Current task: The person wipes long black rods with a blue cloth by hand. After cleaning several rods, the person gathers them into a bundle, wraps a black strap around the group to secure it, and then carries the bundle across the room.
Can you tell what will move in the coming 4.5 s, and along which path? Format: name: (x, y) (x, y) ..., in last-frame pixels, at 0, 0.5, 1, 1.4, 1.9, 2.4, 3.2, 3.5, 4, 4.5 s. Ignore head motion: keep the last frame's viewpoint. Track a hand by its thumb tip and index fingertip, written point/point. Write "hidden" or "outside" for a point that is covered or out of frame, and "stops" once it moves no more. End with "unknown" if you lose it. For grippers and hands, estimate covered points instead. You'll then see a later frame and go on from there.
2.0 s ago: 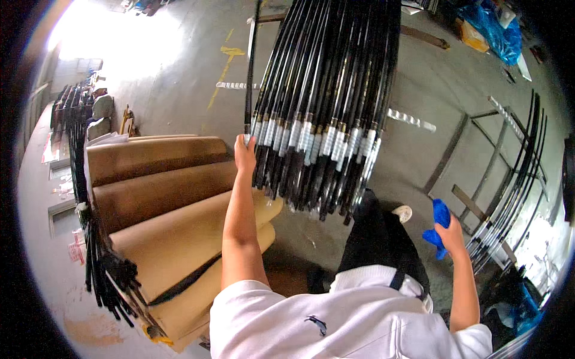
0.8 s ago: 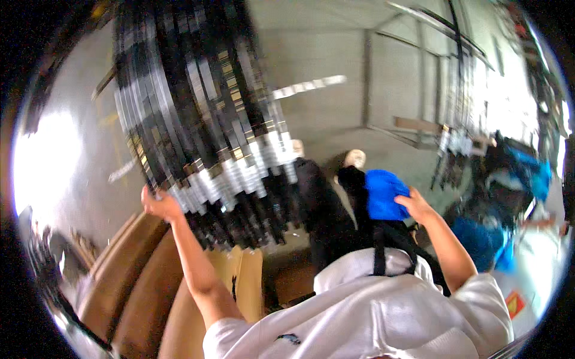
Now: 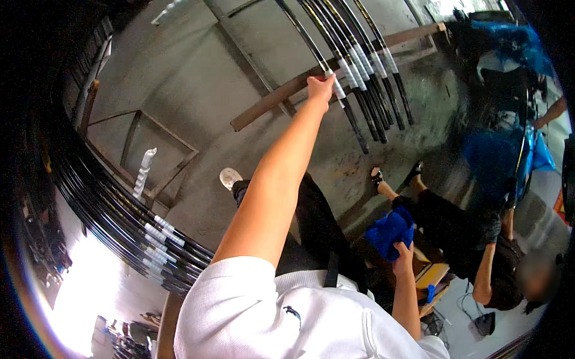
blue cloth: (390, 232) (376, 149) (339, 311) (355, 296) hidden (220, 306) outside hidden hidden (157, 308)
long black rod with white band: (316, 54) (326, 83) (167, 225) (104, 326) hidden hidden (269, 179) (357, 314) (199, 352) hidden
left hand: (333, 74)/(323, 79) (360, 153)/(357, 138) (264, 343)/(304, 236) unknown
right hand: (396, 241)/(399, 226) (352, 192)/(362, 157) (324, 305)/(311, 264) (328, 317)/(321, 289) outside/(279, 328) unknown

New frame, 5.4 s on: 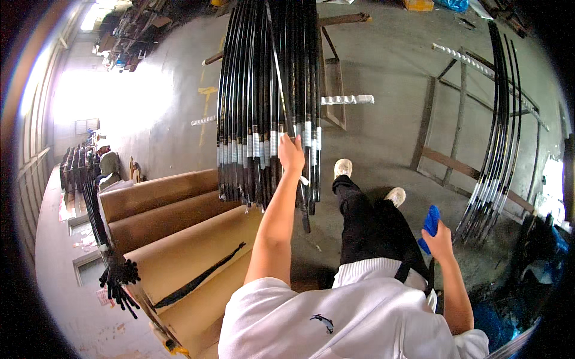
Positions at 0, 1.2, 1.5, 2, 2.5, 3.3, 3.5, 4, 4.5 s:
blue cloth: (430, 226) (426, 278) (438, 291) (485, 210) (514, 218) (535, 158) (484, 204) hidden (561, 159)
long black rod with white band: hidden (481, 169) (476, 169) (514, 179) (544, 181) (556, 166) (548, 161) (516, 194) (494, 202)
left hand: (297, 136)/(285, 134) (469, 190)/(460, 184) (471, 184)/(469, 183) (507, 202)/(506, 194) (550, 201)/(548, 189) (488, 192)/(484, 173) (447, 212)/(457, 188) (280, 238)/(273, 230) (265, 244)/(260, 236)
right hand: (424, 232)/(432, 224) (426, 286)/(430, 279) (439, 296)/(442, 294) (478, 210)/(481, 200) (521, 204)/(517, 188) (531, 182)/(527, 163) (523, 169)/(514, 173) unknown

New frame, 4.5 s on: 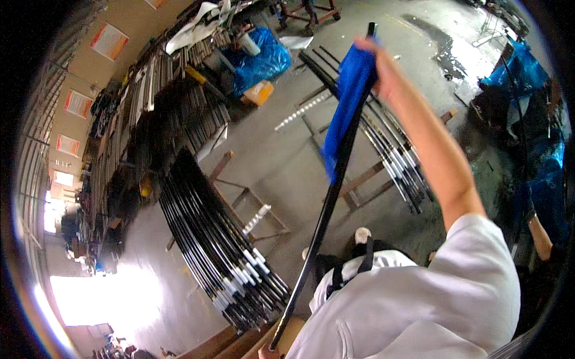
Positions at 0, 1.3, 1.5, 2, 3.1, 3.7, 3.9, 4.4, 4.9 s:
blue cloth: (349, 103) (325, 251) (300, 271) (332, 255) (401, 264) (419, 220) (377, 197) (344, 199) (370, 236)
long black rod with white band: (330, 202) (193, 264) (186, 261) (216, 247) hidden hidden hidden hidden hidden
long black rod with white band: hidden hidden hidden hidden (367, 153) (372, 170) (366, 161) (322, 148) (261, 159)
left hand: (276, 338)/(270, 336) (166, 261)/(175, 252) (213, 260)/(218, 252) (243, 266)/(238, 270) (374, 188)/(368, 189) (385, 192)/(386, 191) (378, 184)/(377, 175) (333, 162)/(335, 156) (253, 150)/(260, 150)
right hand: (358, 36)/(353, 47) (323, 259)/(318, 244) (300, 281)/(297, 267) (329, 256)/(332, 243) (406, 271)/(408, 262) (410, 241)/(413, 234) (364, 203)/(369, 196) (328, 188)/(326, 190) (365, 225)/(361, 218)

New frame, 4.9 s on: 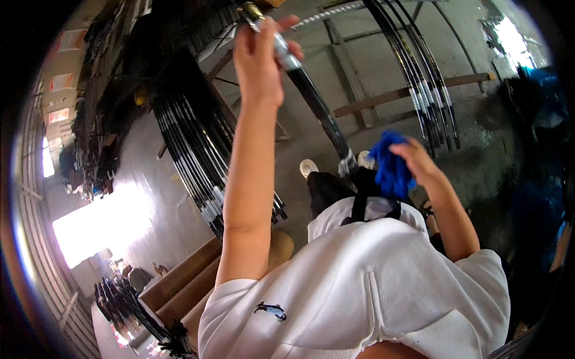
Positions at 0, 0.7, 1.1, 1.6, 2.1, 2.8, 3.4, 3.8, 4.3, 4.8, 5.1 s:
blue cloth: (392, 165) (315, 137) (421, 20) outside (387, 29) (290, 134) (311, 201) (337, 152) (297, 137) (319, 135) (321, 131)
long black rod with white band: (277, 43) (352, 54) (371, 93) (338, 181) (327, 124) (184, 128) (152, 188) (198, 164) hidden hidden hidden
left hand: (269, 24)/(278, 27) (316, 157)/(302, 144) (268, 249)/(260, 245) (273, 275)/(266, 269) (283, 237)/(279, 233) (251, 149)/(253, 125) (192, 180)/(194, 183) (227, 190)/(222, 194) (229, 186)/(220, 191) (276, 139)/(294, 137) (337, 144)/(335, 134)
right hand: (391, 151)/(385, 141) (317, 81)/(319, 92) outside unknown

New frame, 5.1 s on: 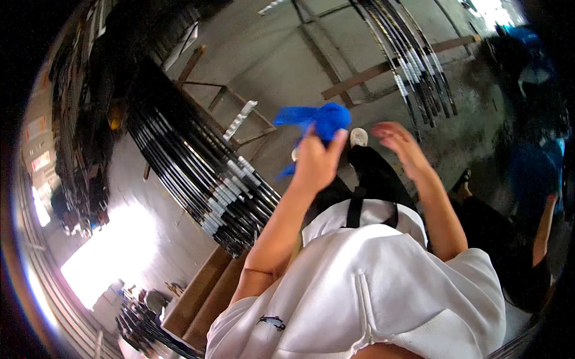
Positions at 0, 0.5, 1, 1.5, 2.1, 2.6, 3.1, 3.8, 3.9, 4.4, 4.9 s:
blue cloth: (322, 123) (430, 172) (445, 183) (404, 113) (383, 136) (430, 87) (362, 88) hidden hidden (298, 149) (277, 112)
long black rod with white band: (388, 58) (388, 58) (386, 63) (409, 53) (351, 31) (306, 21) (405, 2) (415, 89) (387, 109) (308, 56) (264, 46)
left hand: (343, 136)/(337, 124) (401, 109)/(399, 108) (399, 78)/(399, 80) (419, 74)/(415, 63) outside (340, 66)/(333, 66) (334, 180)/(314, 179) (297, 259)/(287, 256) (299, 259)/(290, 254) (313, 154)/(301, 154) (314, 158)/(295, 150)
right hand: (388, 131)/(383, 124) (445, 162)/(426, 152) (468, 186)/(455, 177) (411, 104)/(396, 103) (394, 138)/(371, 127) (459, 108)/(424, 73) (390, 26)/(379, 38) unknown

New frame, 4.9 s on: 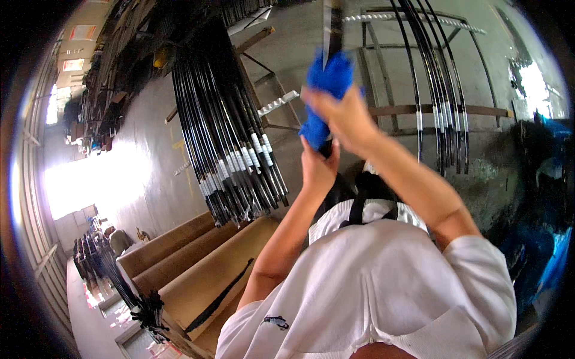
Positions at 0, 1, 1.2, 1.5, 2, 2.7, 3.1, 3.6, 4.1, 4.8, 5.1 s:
blue cloth: (325, 92) (386, 163) (377, 167) (356, 181) (396, 191) (441, 211) (418, 134) (401, 137) (419, 148) (425, 67) (497, 23)
long black rod with white band: (332, 45) (219, 129) (219, 129) hidden hidden hidden hidden hidden hidden hidden hidden
long black rod with white band: (416, 83) (416, 83) (416, 83) (416, 83) (416, 83) (422, 108) (418, 97) (388, 61) (324, 43) (402, 94) (411, 121)
left hand: (332, 151)/(319, 139) (242, 150)/(237, 157) (242, 156)/(235, 160) (236, 157)/(225, 156) (269, 134)/(262, 124) (425, 129)/(424, 127) (413, 124)/(416, 115) (397, 76)/(397, 67) (350, 69)/(340, 64) (276, 222)/(264, 223) (256, 253)/(248, 254)
right hand: (308, 89)/(314, 82) (384, 162)/(386, 161) (378, 163)/(380, 161) (367, 175)/(368, 172) (400, 201)/(402, 197) (433, 225)/(437, 218) (402, 147)/(410, 135) (396, 114)/(387, 118) (432, 151)/(416, 136) (458, 32)/(448, 41) unknown

